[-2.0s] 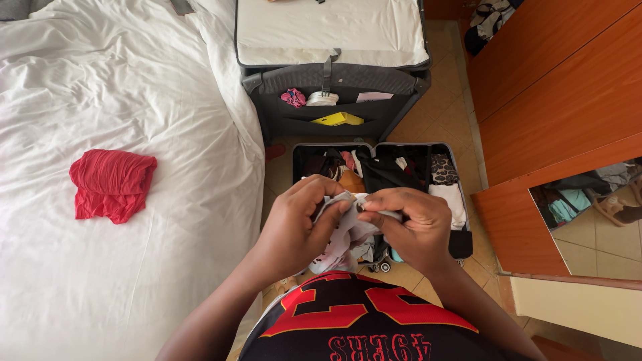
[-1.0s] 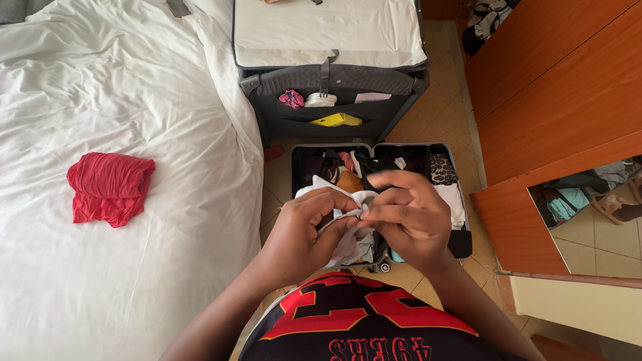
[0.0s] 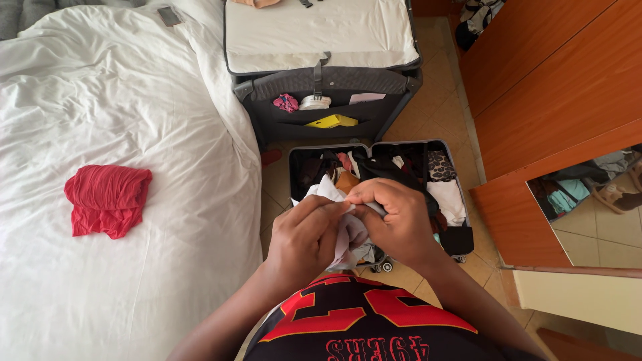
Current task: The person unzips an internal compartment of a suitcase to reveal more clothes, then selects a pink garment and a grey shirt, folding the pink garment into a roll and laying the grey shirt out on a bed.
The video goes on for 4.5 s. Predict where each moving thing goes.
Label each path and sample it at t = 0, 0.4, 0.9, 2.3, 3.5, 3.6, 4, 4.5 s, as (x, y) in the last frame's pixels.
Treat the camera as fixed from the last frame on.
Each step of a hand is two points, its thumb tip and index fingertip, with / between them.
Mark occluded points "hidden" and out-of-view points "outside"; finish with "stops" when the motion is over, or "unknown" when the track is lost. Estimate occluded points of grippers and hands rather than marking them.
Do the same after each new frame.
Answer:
light grey button-up shirt: (346, 227) (348, 217) (348, 207) (348, 210) (352, 214) stops
left hand: (335, 216)/(348, 205) (335, 218)/(346, 203) (324, 210)/(329, 195) (346, 214)/(335, 201) (346, 219)/(341, 209) (348, 222)/(341, 211) stops
right hand: (353, 206)/(353, 201) (359, 205)/(364, 198) (369, 199)/(377, 184) (360, 205)/(353, 194) (355, 213)/(353, 196) (355, 215)/(352, 196) (366, 211)/(354, 199) (367, 215)/(355, 202)

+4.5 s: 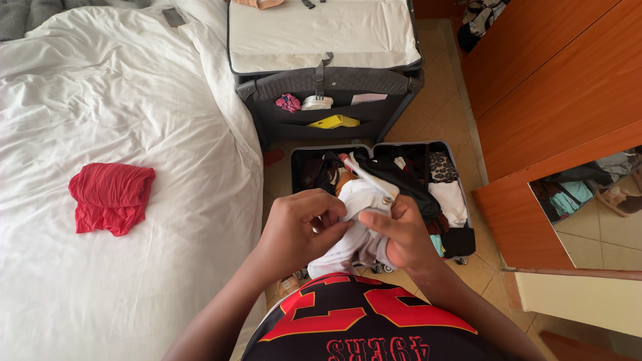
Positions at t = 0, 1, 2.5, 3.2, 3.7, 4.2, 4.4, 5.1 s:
left hand: (348, 226)/(342, 217) (336, 219)/(344, 203) (326, 214)/(335, 202) (329, 219)/(334, 208) (336, 221)/(327, 217) (329, 218)/(337, 193) (333, 205)/(331, 192) (354, 187)/(351, 174)
right hand: (369, 217)/(356, 204) (358, 212)/(355, 202) (360, 215)/(351, 197) (353, 213)/(349, 196) (358, 215)/(350, 192) (355, 209)/(356, 184) (351, 213)/(349, 196) (384, 185)/(393, 163)

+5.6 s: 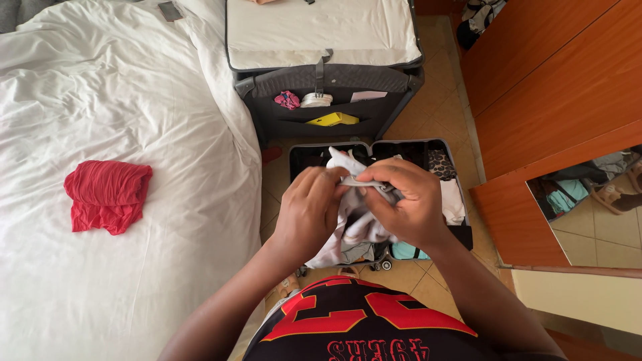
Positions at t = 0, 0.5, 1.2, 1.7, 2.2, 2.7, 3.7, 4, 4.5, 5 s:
light grey button-up shirt: (355, 211) (360, 224) (352, 212) (353, 207) (354, 209) (357, 215) (356, 228) (357, 234) (349, 227) (349, 212)
left hand: (342, 187)/(343, 176) (343, 196)/(339, 193) (347, 198)/(341, 196) (346, 194)/(340, 190) (351, 191)/(333, 176) (355, 188)/(345, 188) (352, 208)/(350, 201) (352, 216)/(351, 197) (345, 217)/(335, 212) (337, 208)/(336, 201)
right hand: (364, 190)/(362, 179) (358, 194)/(357, 189) (354, 196)/(359, 189) (364, 194)/(368, 191) (365, 182)/(374, 179) (364, 174)/(370, 177) (363, 204)/(368, 202) (361, 212)/(367, 209) (361, 215)/(364, 214) (354, 211)/(364, 216)

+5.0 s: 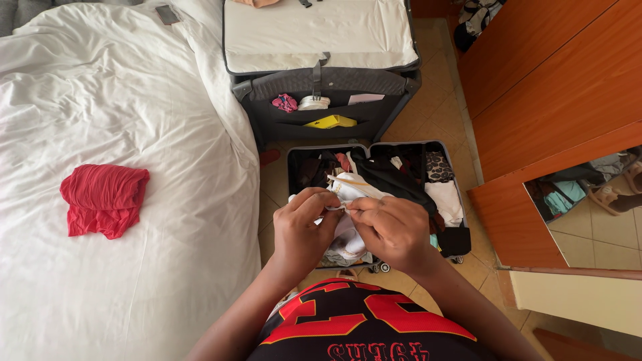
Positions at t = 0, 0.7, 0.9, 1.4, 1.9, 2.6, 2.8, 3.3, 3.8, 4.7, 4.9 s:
light grey button-up shirt: (347, 213) (347, 218) (345, 225) (345, 220) (341, 210) (344, 216) (340, 216) (341, 223) (349, 223) (348, 185) (341, 187)
left hand: (334, 209)/(334, 202) (337, 209)/(336, 203) (337, 213)/(332, 205) (330, 208)/(333, 203) (328, 212)/(333, 207) (328, 212)/(336, 205) (330, 215)/(335, 207) (328, 225)/(336, 214) (333, 205)/(333, 199) (347, 191)/(336, 188) (310, 158)/(303, 151)
right hand: (351, 212)/(361, 217) (353, 208)/(362, 206) (353, 214)/(357, 206) (351, 205)/(353, 203) (351, 210)/(359, 209) (354, 210)/(345, 196) (349, 212)/(344, 200) (352, 219)/(345, 203) (349, 206)/(368, 213) (389, 125)/(390, 118) (385, 128)/(387, 120)

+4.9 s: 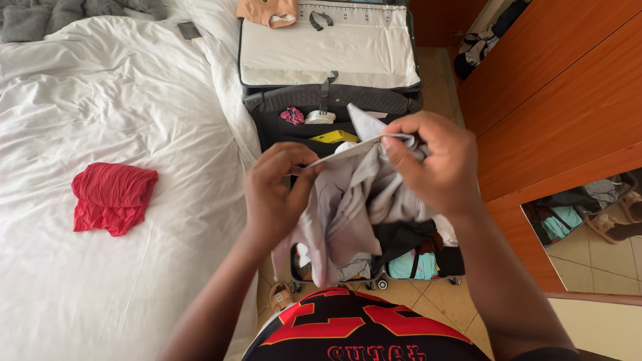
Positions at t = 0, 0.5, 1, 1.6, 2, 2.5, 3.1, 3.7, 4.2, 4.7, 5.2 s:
light grey button-up shirt: (346, 193) (361, 190) (307, 183) (341, 208) (341, 204) (343, 204) (341, 197) (344, 196) (347, 201) (346, 198) (354, 193)
left hand: (319, 164)/(313, 157) (333, 166)/(333, 165) (341, 174)/(340, 169) (324, 182)/(330, 189) (336, 189)/(342, 189) (348, 210)/(338, 196) (340, 225)/(346, 200) (343, 198)/(339, 198) (346, 203)/(342, 201) (347, 201)/(337, 197) (346, 203)/(344, 196)
right hand: (389, 139)/(392, 132) (365, 126)/(373, 101) (357, 179)/(344, 181) (361, 178)/(352, 174) (353, 192)/(352, 180) (352, 196)/(353, 184) (353, 192)/(346, 179) (357, 191)/(355, 179) (358, 193)/(353, 183) stops

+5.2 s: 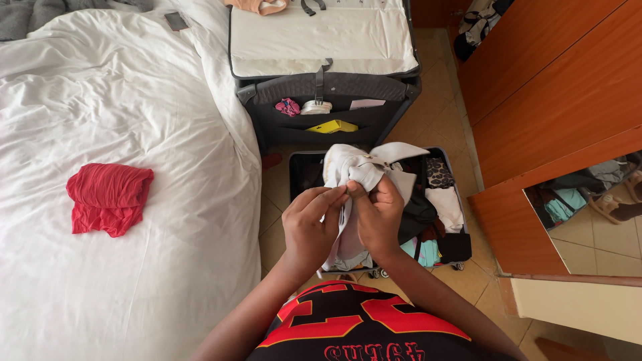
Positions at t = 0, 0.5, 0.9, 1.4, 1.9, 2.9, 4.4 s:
left hand: (343, 196)/(340, 189) (339, 196)/(336, 197) (341, 203)/(338, 207) (343, 204)/(342, 195) (344, 205)/(339, 200) (341, 197)/(335, 191) (361, 210)/(337, 190)
right hand: (353, 184)/(353, 176) (345, 186)/(347, 182) (345, 191)/(346, 183) (349, 185)/(349, 181) (347, 185)/(346, 180) (345, 191)/(344, 177) (372, 167)/(366, 156)

